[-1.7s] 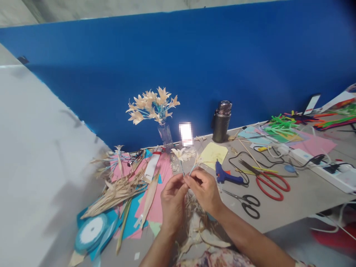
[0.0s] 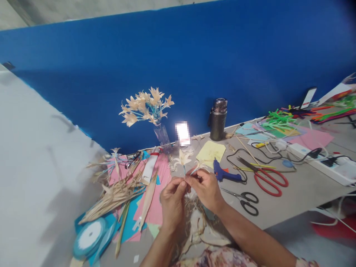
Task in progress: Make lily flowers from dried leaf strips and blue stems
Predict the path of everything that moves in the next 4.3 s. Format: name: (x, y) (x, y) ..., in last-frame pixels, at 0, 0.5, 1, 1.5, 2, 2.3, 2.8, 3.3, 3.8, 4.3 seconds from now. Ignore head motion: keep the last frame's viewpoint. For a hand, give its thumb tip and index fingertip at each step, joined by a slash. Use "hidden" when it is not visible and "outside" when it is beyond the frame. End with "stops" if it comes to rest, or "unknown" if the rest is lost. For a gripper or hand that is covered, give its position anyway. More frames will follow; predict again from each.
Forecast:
two-bloom lily sprig with blue stem: (185, 168) (192, 162) (191, 164) (193, 164) (194, 167) (194, 164) (197, 165) (198, 168) (200, 165) (201, 164)
left hand: (186, 182)/(187, 183) (188, 178)/(183, 173) (188, 180)/(191, 179) (197, 183)/(193, 182) (194, 179)/(198, 190) (196, 183)/(191, 178) (200, 189)/(201, 188) (197, 187)/(200, 198) (200, 185)/(200, 192) (194, 186)/(197, 188)
right hand: (186, 176)/(186, 180) (190, 169)/(193, 173) (191, 171)/(193, 176) (191, 169)/(193, 175) (192, 171)/(193, 177) (195, 168)/(195, 175) (195, 169)/(198, 176) (197, 173)/(196, 179) (198, 169)/(201, 175) (200, 168)/(202, 174)

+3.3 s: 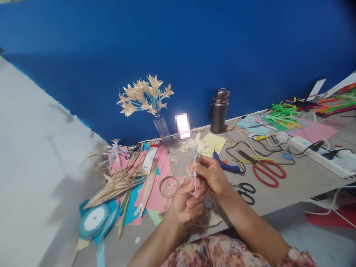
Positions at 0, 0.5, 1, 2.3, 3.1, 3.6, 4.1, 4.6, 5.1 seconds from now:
two-bloom lily sprig with blue stem: (196, 159) (197, 155) (199, 155) (196, 156) (198, 159) (192, 161) (190, 160) (184, 158) (183, 151)
left hand: (194, 177)/(197, 187) (198, 175)/(197, 182) (192, 175)/(195, 178) (195, 175)/(193, 172) (199, 182)/(197, 186) (196, 171)/(191, 168) (193, 168)/(186, 165) (190, 166)/(183, 162) (190, 169)/(185, 158)
right hand: (194, 162)/(194, 169) (196, 159)/(198, 166) (198, 158)/(200, 165) (197, 161)/(198, 167) (198, 162)/(200, 168) (193, 164)/(195, 172) (192, 163)/(198, 173) (195, 162)/(196, 170) (189, 165)/(188, 169)

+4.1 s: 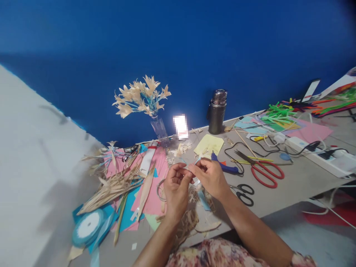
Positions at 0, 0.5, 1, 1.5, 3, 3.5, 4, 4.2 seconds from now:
two-bloom lily sprig with blue stem: (188, 162) (183, 160) (182, 153) (197, 151) (169, 164) (162, 164) (166, 150) (172, 158)
left hand: (192, 170)/(184, 167) (188, 168)/(181, 164) (188, 171)/(183, 160) (173, 167)/(178, 164) (177, 167)/(179, 168) (171, 164)/(174, 168) (174, 165)/(175, 161) (177, 166)/(177, 163)
right hand: (190, 164)/(197, 175) (193, 163)/(194, 171) (187, 167)/(186, 171) (187, 151)/(184, 152) (182, 168)/(179, 168) (181, 170)/(176, 171) (184, 165)/(180, 166) (187, 160)/(184, 161)

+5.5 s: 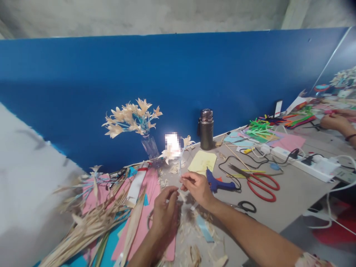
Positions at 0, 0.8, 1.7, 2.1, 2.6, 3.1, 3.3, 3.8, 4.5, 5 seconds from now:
two-bloom lily sprig with blue stem: (179, 157) (177, 161) (169, 169) (159, 178) (157, 172) (159, 166) (157, 167) (150, 174) (175, 152) (170, 152)
right hand: (181, 180)/(179, 180) (182, 180)/(180, 182) (180, 185)/(177, 187) (178, 192)/(174, 197) (177, 196)/(174, 202) (177, 194)/(175, 199) (177, 194)/(175, 199) (178, 195)/(175, 199) (180, 188)/(178, 192) (180, 189)/(178, 192)

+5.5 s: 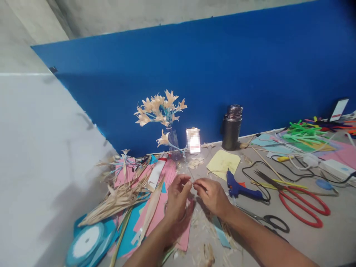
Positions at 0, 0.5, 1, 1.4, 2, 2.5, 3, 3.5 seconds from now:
two-bloom lily sprig with blue stem: (182, 150) (179, 164) (178, 166) (177, 166) (176, 163) (175, 161) (173, 155) (173, 153)
left hand: (191, 183)/(190, 180) (194, 185)/(194, 190) (192, 185)/(193, 190) (191, 185)/(192, 189) (186, 181)/(188, 184) stops
right hand: (196, 185)/(193, 190) (194, 186)/(193, 193) (194, 189)/(192, 194) (196, 191)/(192, 193) (202, 191)/(193, 189) (196, 189)/(190, 190) (194, 190)/(195, 195) (194, 191)/(195, 194)

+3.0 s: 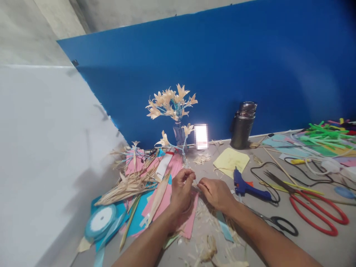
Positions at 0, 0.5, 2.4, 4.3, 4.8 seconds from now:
left hand: (193, 175)/(195, 178) (194, 175)/(195, 177) (186, 164)/(184, 170) (130, 192)/(127, 191) (185, 212)/(182, 233)

